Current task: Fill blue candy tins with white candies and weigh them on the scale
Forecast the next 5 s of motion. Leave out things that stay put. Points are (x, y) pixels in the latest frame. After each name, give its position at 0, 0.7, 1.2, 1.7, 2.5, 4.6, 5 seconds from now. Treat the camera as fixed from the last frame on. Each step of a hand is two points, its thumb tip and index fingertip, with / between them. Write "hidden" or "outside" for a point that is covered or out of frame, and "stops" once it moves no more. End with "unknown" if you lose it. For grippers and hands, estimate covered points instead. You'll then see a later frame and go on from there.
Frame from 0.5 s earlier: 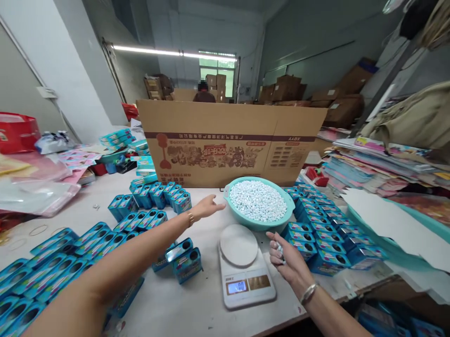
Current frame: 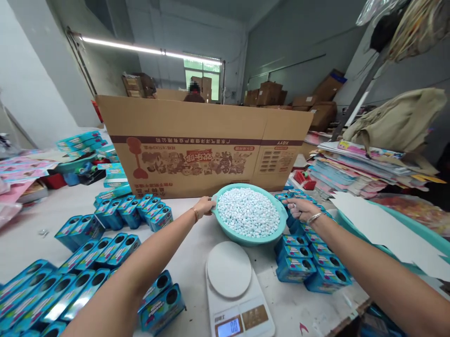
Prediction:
teal basin of white candies: (249, 213) (243, 216) (219, 221) (199, 228) stops
white digital scale: (236, 291) (236, 291) (236, 291) (236, 291) (234, 328) (243, 310) (243, 310)
bunch of three blue candy tins: (295, 258) (295, 258) (295, 258) (295, 258) (295, 258) (278, 223) (273, 214)
handful of white candies: (293, 207) hidden hidden hidden outside (285, 244) (292, 238)
left hand: (220, 202)/(217, 204) (212, 207)/(211, 210) (184, 221)/(180, 209) (160, 224)/(159, 212) (208, 314)/(191, 294) unknown
right hand: (284, 201)/(286, 201) (276, 209)/(283, 210) (251, 208)/(260, 209) (237, 212)/(243, 216) (299, 324)/(291, 319) (280, 229)/(285, 237) (284, 227)/(284, 231)

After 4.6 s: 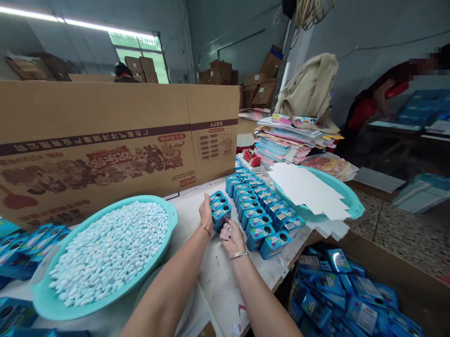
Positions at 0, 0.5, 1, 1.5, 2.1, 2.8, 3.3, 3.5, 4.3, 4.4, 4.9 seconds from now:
blue candy tin: outside outside outside outside outside (138, 315) (137, 313) (137, 313) (154, 289) (154, 289) (151, 293)
bunch of three blue candy tins: (220, 210) (217, 201) (219, 194) stops
handful of white candies: (228, 229) (234, 222) (227, 212) (245, 262) (238, 325) (249, 323) (238, 300) (218, 287) (150, 270) (149, 272) (145, 276)
right hand: (223, 216)/(228, 223) (225, 213)/(227, 216) (220, 202)/(223, 205) (237, 253)/(243, 260) (225, 307)/(234, 301) (239, 301)/(247, 299) (230, 275)/(235, 281) (211, 260)/(215, 270) (148, 240)/(153, 253) (147, 241)/(152, 254) (145, 245)/(147, 261)

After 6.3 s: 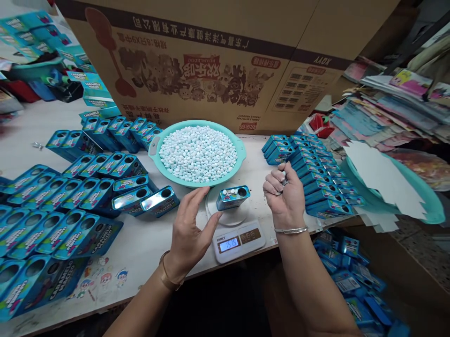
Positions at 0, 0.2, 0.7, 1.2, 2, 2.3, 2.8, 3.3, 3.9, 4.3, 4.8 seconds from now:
blue candy tin: (233, 198) (233, 198) (238, 196) (238, 197) (237, 198) (237, 198) (237, 198) (235, 196) (193, 164) (215, 148) (285, 156)
handful of white candies: (283, 178) (287, 180) (284, 189) (280, 198) (284, 206) (288, 208) (297, 223) (303, 229) (297, 219) (304, 219) (310, 229)
left hand: (217, 212)/(211, 189) (219, 214)/(216, 193) (228, 198)/(231, 185) (228, 192)/(234, 195) (224, 184)/(220, 180) (220, 179)/(218, 182) (236, 207)/(236, 177) (235, 202)/(240, 179) (204, 157)/(199, 150) (232, 150)/(224, 143) (290, 167)/(296, 157)
right hand: (286, 159)/(284, 169) (289, 161)/(287, 171) (286, 168)/(280, 180) (283, 181)/(276, 190) (287, 188)/(281, 197) (290, 190)/(285, 199) (296, 208)/(295, 215) (303, 214)/(301, 220) (296, 203)/(292, 209) (303, 205)/(299, 210) (308, 217)/(303, 221)

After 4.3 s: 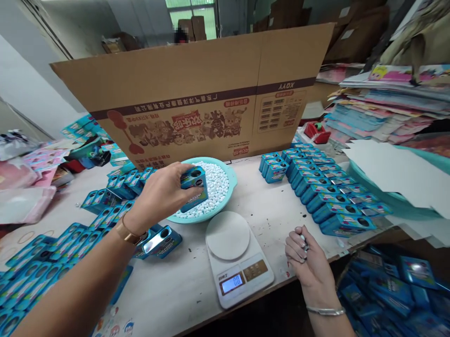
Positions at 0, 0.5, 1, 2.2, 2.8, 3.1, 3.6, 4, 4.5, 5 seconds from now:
blue candy tin: (193, 188) (277, 174) stops
blue candy tin: (162, 242) (162, 242) (162, 242) (162, 242) (162, 242) (232, 222) (229, 222) (218, 231) stops
handful of white candies: (304, 243) (319, 255) (301, 253) (287, 246) (260, 213) (234, 209) (234, 207) (289, 219) (283, 230) (269, 219)
left hand: (203, 188)/(198, 183) (285, 184)/(288, 173) (191, 238)/(157, 220) (185, 252)/(156, 231) (210, 247)/(189, 221) (233, 229)/(228, 211) (234, 226)/(231, 214) (197, 241)/(187, 222) (188, 265)/(184, 249) (207, 241)/(209, 226)
right hand: (299, 227)/(299, 232) (313, 240)/(311, 245) (294, 239)/(298, 243) (284, 228)/(288, 234) (259, 192)/(258, 204) (237, 185)/(236, 197) (236, 183)/(235, 196) (285, 202)/(286, 210) (279, 212)/(281, 223) (266, 199)/(268, 211)

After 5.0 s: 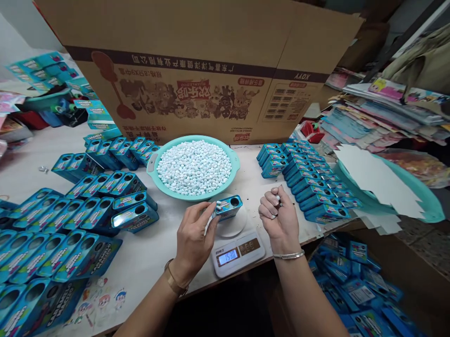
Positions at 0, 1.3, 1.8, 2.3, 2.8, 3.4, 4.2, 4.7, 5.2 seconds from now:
blue candy tin: (227, 207) (229, 206) (230, 205) (281, 168) (276, 173) stops
blue candy tin: (135, 217) (135, 217) (135, 217) (135, 217) (135, 212) (172, 227) (230, 205) (230, 205) (235, 201)
handful of white candies: (278, 201) (248, 184) (290, 190) (328, 247) (316, 243) (310, 248) (288, 224) (275, 201) (252, 185)
left hand: (215, 217)/(219, 203) (227, 203)/(228, 193) (231, 211)/(235, 196) (282, 174)/(289, 166) (166, 205)/(137, 181) (169, 233)/(174, 218) (184, 229)/(167, 207) (200, 226)/(197, 210) (241, 206)/(241, 188)
right hand: (278, 183)/(277, 194) (253, 165)/(245, 177) (295, 175)/(290, 187) (326, 233)/(323, 241) (307, 228)/(310, 237) (307, 233)/(308, 241) (291, 209)/(290, 218) (276, 185)/(275, 192) (258, 168)/(254, 176)

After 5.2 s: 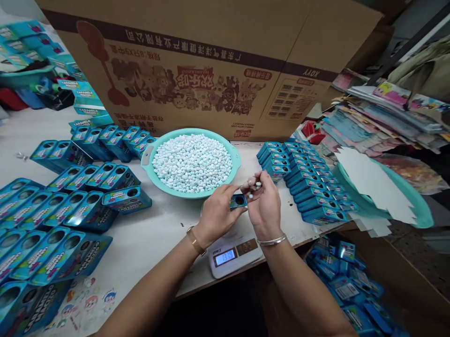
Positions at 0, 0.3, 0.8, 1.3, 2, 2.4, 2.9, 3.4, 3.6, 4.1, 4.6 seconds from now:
handful of white candies: hidden hidden hidden hidden hidden hidden hidden (224, 142) (240, 145) (257, 178) (257, 179)
left hand: (242, 207)/(243, 188) (241, 205)/(244, 193) (198, 220)/(190, 203) (192, 238)/(187, 225) (196, 237)/(193, 223) (196, 238)/(193, 224) (190, 240)/(187, 226) (185, 240)/(182, 228) (196, 229)/(192, 215) (244, 205)/(244, 190) (242, 206)/(244, 192)
right hand: (264, 168)/(258, 177) (259, 170)/(253, 179) (286, 182)/(289, 189) (272, 174)/(270, 184) (257, 173)/(251, 179) (259, 172)/(249, 180) (211, 151)/(210, 143) (222, 125)/(221, 132) (240, 130)/(239, 136) (262, 158)/(257, 169) (263, 161)/(258, 172)

